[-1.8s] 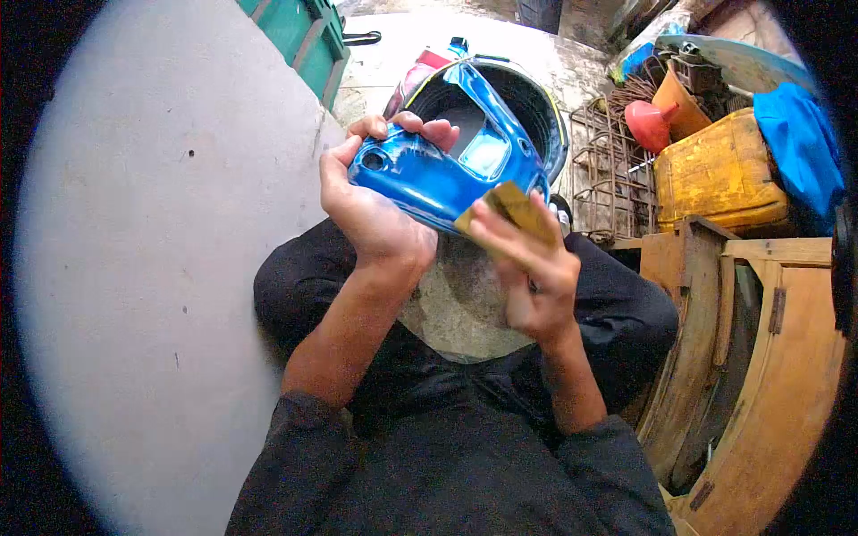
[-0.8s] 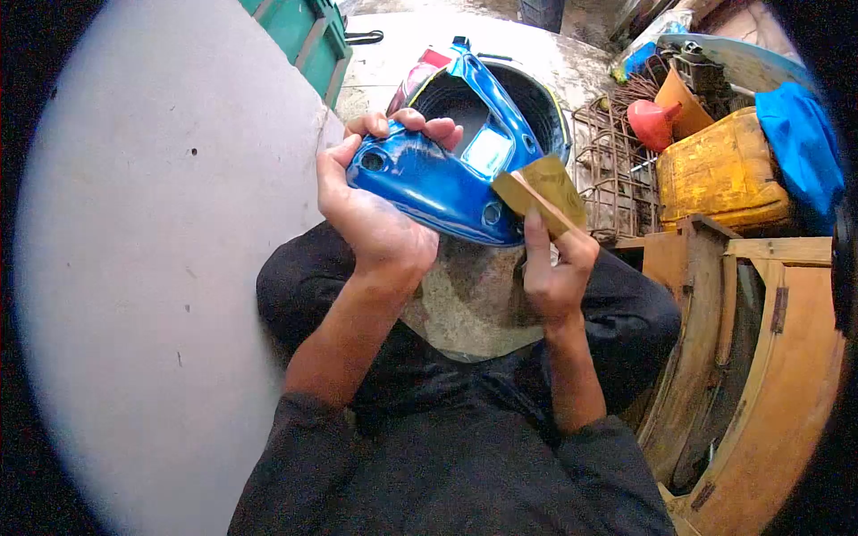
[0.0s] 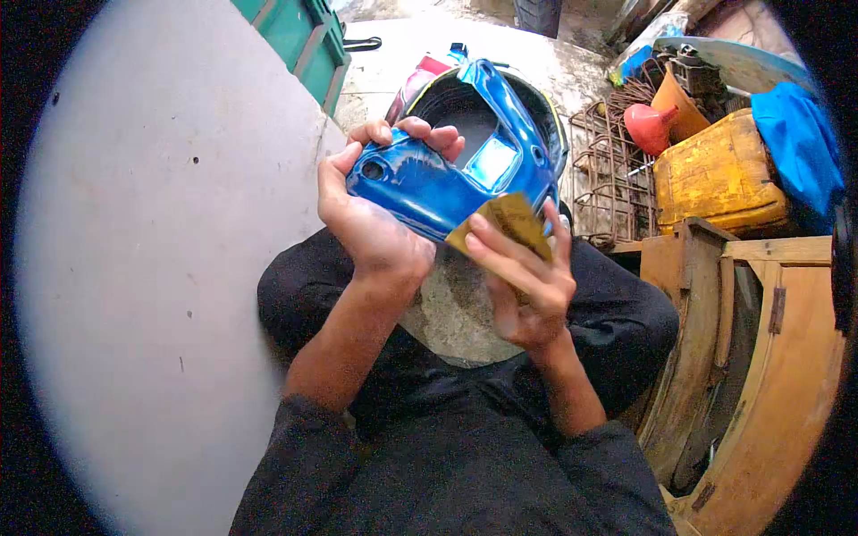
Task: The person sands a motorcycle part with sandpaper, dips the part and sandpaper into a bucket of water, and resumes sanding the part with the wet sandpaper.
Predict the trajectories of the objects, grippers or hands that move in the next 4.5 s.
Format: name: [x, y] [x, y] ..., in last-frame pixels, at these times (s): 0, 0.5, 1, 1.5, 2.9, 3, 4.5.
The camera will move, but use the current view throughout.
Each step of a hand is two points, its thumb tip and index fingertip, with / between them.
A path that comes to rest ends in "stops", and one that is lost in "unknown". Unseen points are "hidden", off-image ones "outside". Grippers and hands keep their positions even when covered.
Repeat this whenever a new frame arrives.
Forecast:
blue motorcycle body panel: [453, 192] [466, 211] [465, 208] [466, 195] [474, 185] [477, 194] [467, 207]
folded yellow-brown sandpaper: [504, 226] [573, 193] [544, 201] [509, 214] [501, 227] [539, 199] [573, 190]
left hand: [347, 146]/[382, 135] [351, 138]/[394, 126] [358, 142]/[403, 129] [371, 146]/[412, 135] [408, 158]/[434, 149] [408, 159]/[434, 152] [362, 155]/[399, 151]
right hand: [491, 260]/[473, 233] [558, 196]/[554, 173] [527, 225]/[517, 189] [485, 255]/[469, 221] [496, 245]/[488, 205] [512, 222]/[516, 183] [534, 222]/[532, 181]

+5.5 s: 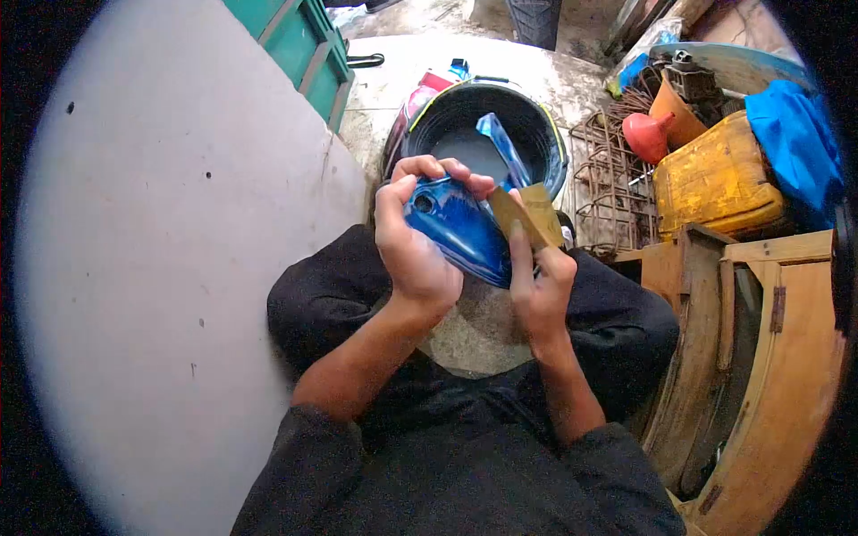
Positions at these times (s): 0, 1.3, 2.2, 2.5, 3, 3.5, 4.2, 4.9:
blue motorcycle body panel: [472, 230] [469, 213] [464, 208] [461, 213] [464, 213] [469, 222] [469, 218] [455, 205]
folded yellow-brown sandpaper: [527, 217] [526, 217] [497, 242] [511, 228] [512, 232] [520, 231] [537, 213] [526, 215]
left hand: [403, 177]/[434, 168] [395, 204]/[422, 182] [397, 195]/[424, 178] [398, 197]/[428, 183] [405, 198]/[438, 190] [409, 195]/[439, 189] [394, 182]/[427, 179] [359, 173]/[387, 164]
right hand: [505, 238]/[506, 202] [500, 244]/[500, 219] [470, 283]/[461, 242] [489, 255]/[483, 219] [491, 261]/[485, 223] [508, 238]/[503, 199] [516, 241]/[513, 212] [505, 238]/[498, 197]

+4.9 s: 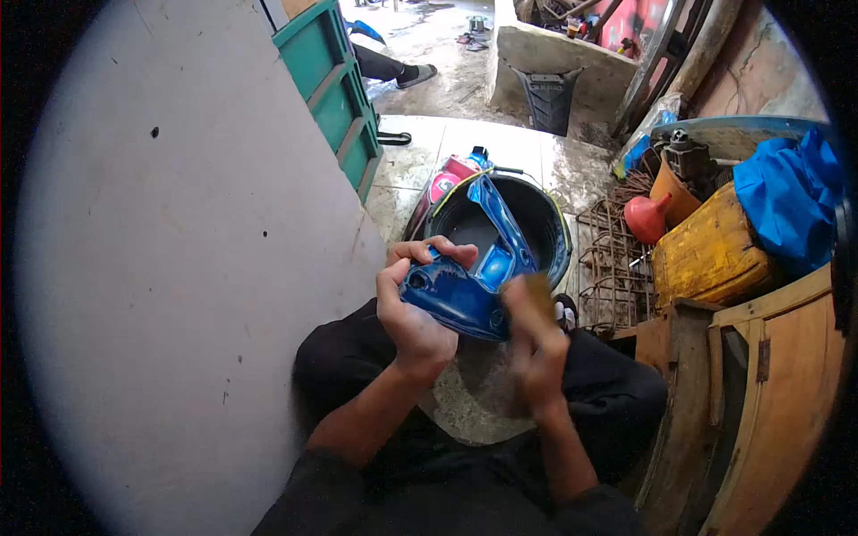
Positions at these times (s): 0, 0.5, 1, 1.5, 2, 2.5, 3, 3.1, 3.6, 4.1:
folded yellow-brown sandpaper: [530, 300] [497, 330] [513, 312] [528, 305] [525, 300] [527, 298] [510, 307] [529, 300] [526, 299] [511, 313]
left hand: [402, 259]/[424, 256] [400, 260]/[424, 257] [422, 279]/[442, 271] [435, 281]/[457, 278] [436, 271]/[452, 266] [435, 274]/[455, 270] [432, 276]/[454, 270] [438, 280]/[459, 276] stops
right hand: [511, 319]/[508, 285] [495, 352]/[478, 324] [500, 338]/[493, 308] [510, 321]/[510, 291] [505, 316]/[505, 289] [508, 315]/[507, 290] [493, 327]/[495, 297] [510, 319]/[515, 289] [501, 324]/[510, 290] [491, 333]/[495, 300]

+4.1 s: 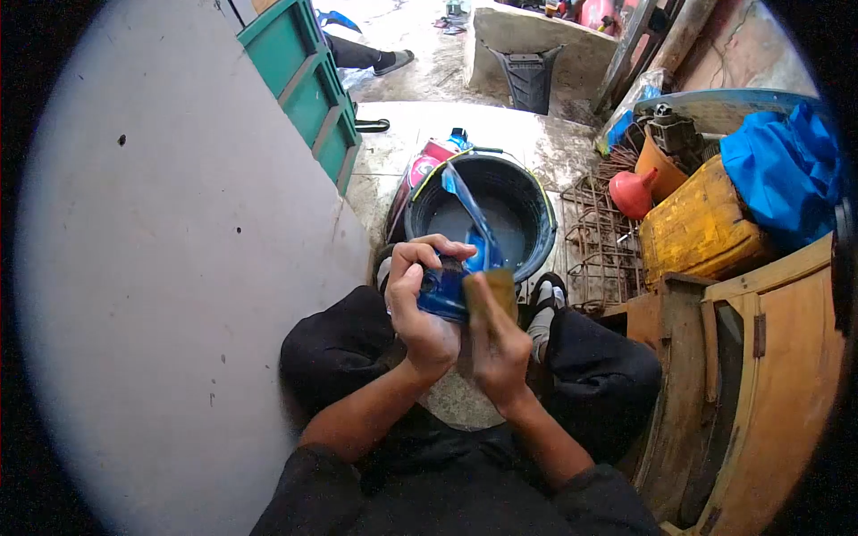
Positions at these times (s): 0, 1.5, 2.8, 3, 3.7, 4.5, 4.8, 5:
blue motorcycle body panel: [460, 277] [453, 266] [422, 245] [436, 246] [420, 246] [434, 312] [437, 306] [434, 294]
folded yellow-brown sandpaper: [492, 295] hidden [492, 309] [502, 318] [492, 311] [487, 326] [489, 307] [500, 303]
left hand: [413, 271]/[434, 263] [469, 327]/[496, 312] [465, 285]/[474, 301] [463, 295]/[472, 313] [450, 285]/[461, 302] [415, 259]/[425, 292] [389, 235]/[405, 272] [371, 223]/[386, 260]
right hand: [473, 316]/[475, 282] [490, 311]/[478, 337] [477, 325]/[466, 343] [488, 329]/[475, 351] [484, 321]/[468, 336] [477, 335]/[465, 344] [482, 326]/[473, 354] [502, 313]/[482, 338]

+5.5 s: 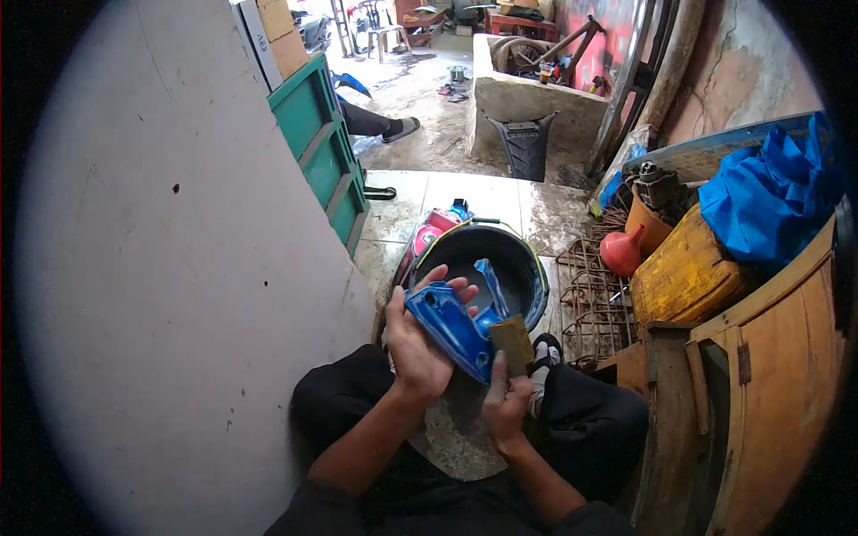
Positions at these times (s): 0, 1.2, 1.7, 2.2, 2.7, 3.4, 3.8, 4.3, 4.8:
blue motorcycle body panel: [459, 328] [457, 311] [435, 318] [419, 316] [398, 318] [406, 325] [406, 321] [416, 319] [423, 318]
folded yellow-brown sandpaper: [512, 344] [477, 339] [457, 364] [454, 367] [446, 380] [488, 331] [463, 342] [457, 353] [462, 360]
left hand: [384, 286]/[445, 271] [407, 286]/[470, 292] [365, 279]/[424, 267] [347, 265]/[411, 251] [324, 258]/[392, 258] [331, 314]/[379, 287] [331, 312]/[376, 285] [333, 308]/[376, 282] [334, 295]/[383, 272]
right hand: [499, 358]/[490, 358] [461, 374]/[453, 339] [448, 395]/[432, 358] [457, 398]/[429, 363] [439, 402]/[419, 365] [458, 355]/[464, 318] [462, 359]/[461, 323] [452, 366]/[456, 329] [456, 374]/[451, 342]

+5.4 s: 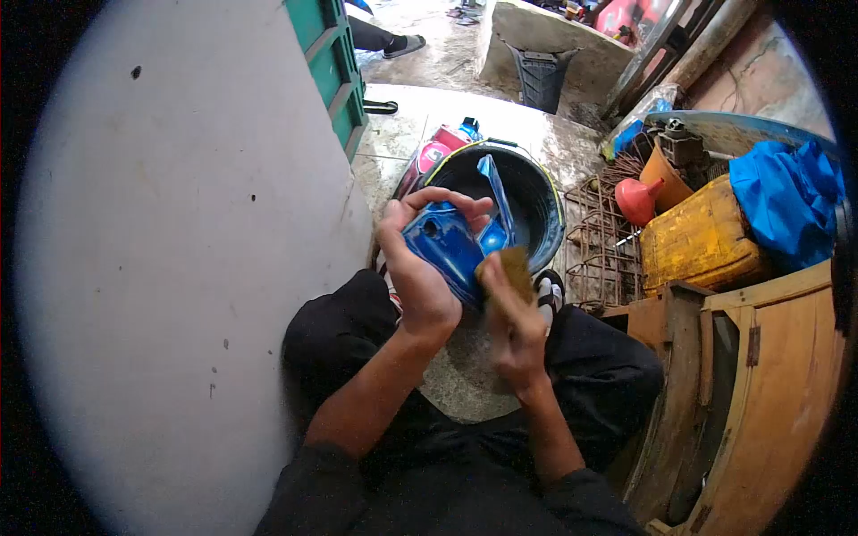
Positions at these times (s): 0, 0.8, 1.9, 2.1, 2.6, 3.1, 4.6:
blue motorcycle body panel: [463, 248] [482, 246] [463, 251] [461, 249] [475, 256] [475, 259] [464, 255]
folded yellow-brown sandpaper: [507, 275] [510, 283] [514, 278] [542, 272] stops
left hand: [389, 202]/[445, 191] [426, 200]/[497, 200] [360, 216]/[411, 191] [355, 218]/[407, 193] [383, 221]/[437, 201] [389, 223]/[443, 206] [365, 225]/[418, 203]
right hand: [486, 310]/[486, 270] [480, 320]/[474, 281] [496, 310]/[493, 267] [507, 297]/[512, 256] [504, 299]/[510, 259] [507, 294]/[512, 258] [521, 291]/[519, 274]

